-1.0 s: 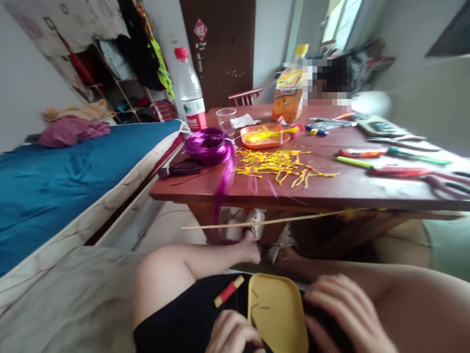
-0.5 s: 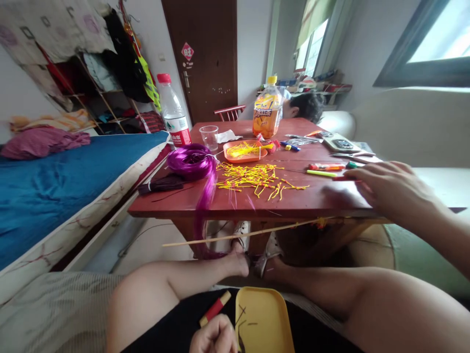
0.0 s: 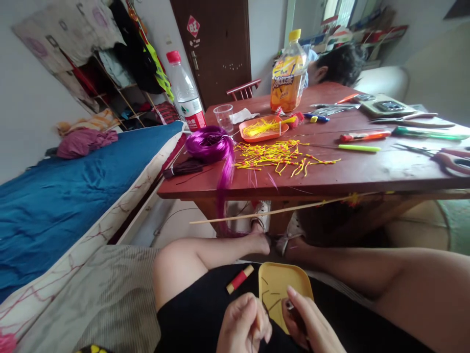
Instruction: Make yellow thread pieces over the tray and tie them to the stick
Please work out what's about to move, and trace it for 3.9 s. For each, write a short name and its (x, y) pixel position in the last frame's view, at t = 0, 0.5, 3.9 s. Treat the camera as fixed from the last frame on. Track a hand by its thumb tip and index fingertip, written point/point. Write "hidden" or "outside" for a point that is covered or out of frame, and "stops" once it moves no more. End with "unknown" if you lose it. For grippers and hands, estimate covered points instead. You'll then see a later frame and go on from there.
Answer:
red lighter: (294, 315) (293, 318) (387, 160)
thin wire piece wrapped with yellow thread: (264, 315) (272, 317) (278, 310)
left hand: (254, 298)/(253, 334) (256, 301)/(254, 339) (264, 294)/(272, 313)
right hand: (288, 298)/(285, 328) (288, 304)/(289, 327) (301, 329)/(291, 339)

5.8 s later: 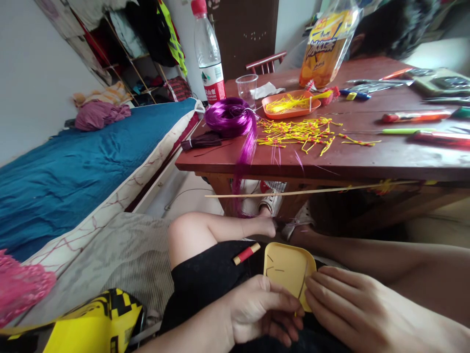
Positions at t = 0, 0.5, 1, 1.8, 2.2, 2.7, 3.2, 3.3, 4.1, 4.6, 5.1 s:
thin wire piece wrapped with yellow thread: (300, 297) (298, 281) (299, 281) (296, 286) (297, 284) (302, 303) (301, 289) (299, 283) (291, 259) (289, 238) (293, 257)
left hand: (304, 303)/(300, 316) (302, 296)/(296, 304) (299, 294)/(298, 302) (290, 305)/(295, 309) (286, 305)/(293, 308) (289, 321)/(300, 325) (293, 308)/(299, 305) (293, 295)/(298, 296) (292, 270)/(293, 277) (291, 268)/(298, 277) (290, 258)/(286, 261)

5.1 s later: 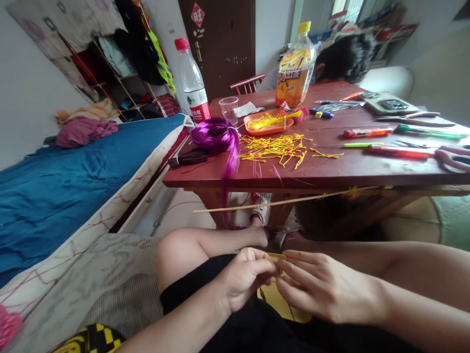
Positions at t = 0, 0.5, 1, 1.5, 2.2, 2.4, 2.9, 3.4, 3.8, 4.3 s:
thin wire piece wrapped with yellow thread: (280, 269) (280, 264) (283, 253) (284, 270) (287, 259) (289, 256) (292, 276) (289, 261) (290, 275) (289, 267)
left hand: (278, 270)/(274, 274) (290, 274)/(286, 281) (275, 271)/(289, 283) (281, 269)/(286, 276) (285, 268)/(293, 280) (284, 276)/(294, 282) (292, 276)/(289, 279) (281, 274)/(293, 286) (292, 276)/(292, 282) (284, 270)/(292, 282)
right hand: (289, 284)/(281, 289) (281, 263)/(278, 274) (274, 252)/(283, 264) (291, 266)/(279, 267) (277, 251)/(284, 264) (278, 243)/(283, 259) (305, 294)/(289, 290) (275, 253)/(286, 264) (297, 275)/(284, 273) (280, 253)/(286, 269)

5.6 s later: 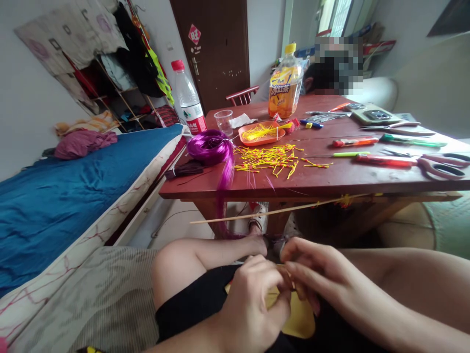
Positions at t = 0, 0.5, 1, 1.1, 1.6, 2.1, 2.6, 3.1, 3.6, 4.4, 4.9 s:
thin wire piece wrapped with yellow thread: (290, 279) (290, 284) (290, 306) (293, 299) (287, 289) (287, 281) (279, 270) (284, 293) stops
left hand: (287, 292)/(295, 305) (289, 290)/(294, 302) (291, 303)/(293, 307) (292, 303)/(287, 304) (280, 292)/(289, 311) (280, 289)/(287, 301) (273, 280)/(282, 288) (272, 299)/(281, 295) (275, 296)/(280, 303) (275, 294)/(276, 294) (283, 287)/(279, 292)
right hand: (283, 272)/(286, 285) (284, 272)/(287, 290) (298, 304)/(285, 309) (311, 322)/(288, 322) (275, 278)/(284, 293) (283, 280)/(282, 277) (283, 276)/(282, 290) (281, 300)/(294, 307) (281, 303)/(292, 310) (288, 299)/(291, 315) (287, 290)/(286, 305)

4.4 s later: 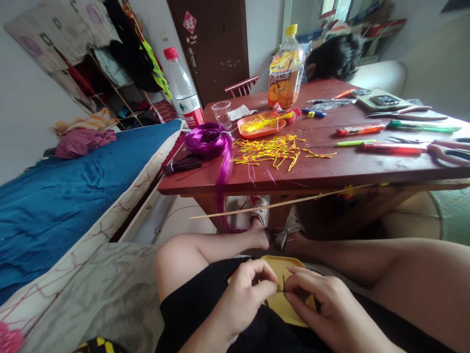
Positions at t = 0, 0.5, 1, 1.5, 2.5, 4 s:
left hand: (276, 287)/(277, 287) (283, 279)/(280, 285) (281, 286)/(275, 286) (282, 285)/(277, 287) (286, 288)/(279, 287) (281, 285)/(286, 294)
right hand: (289, 291)/(292, 307) (288, 282)/(287, 297) (296, 282)/(286, 290) (297, 289)/(286, 298) (296, 292)/(288, 304) (282, 282)/(280, 287)

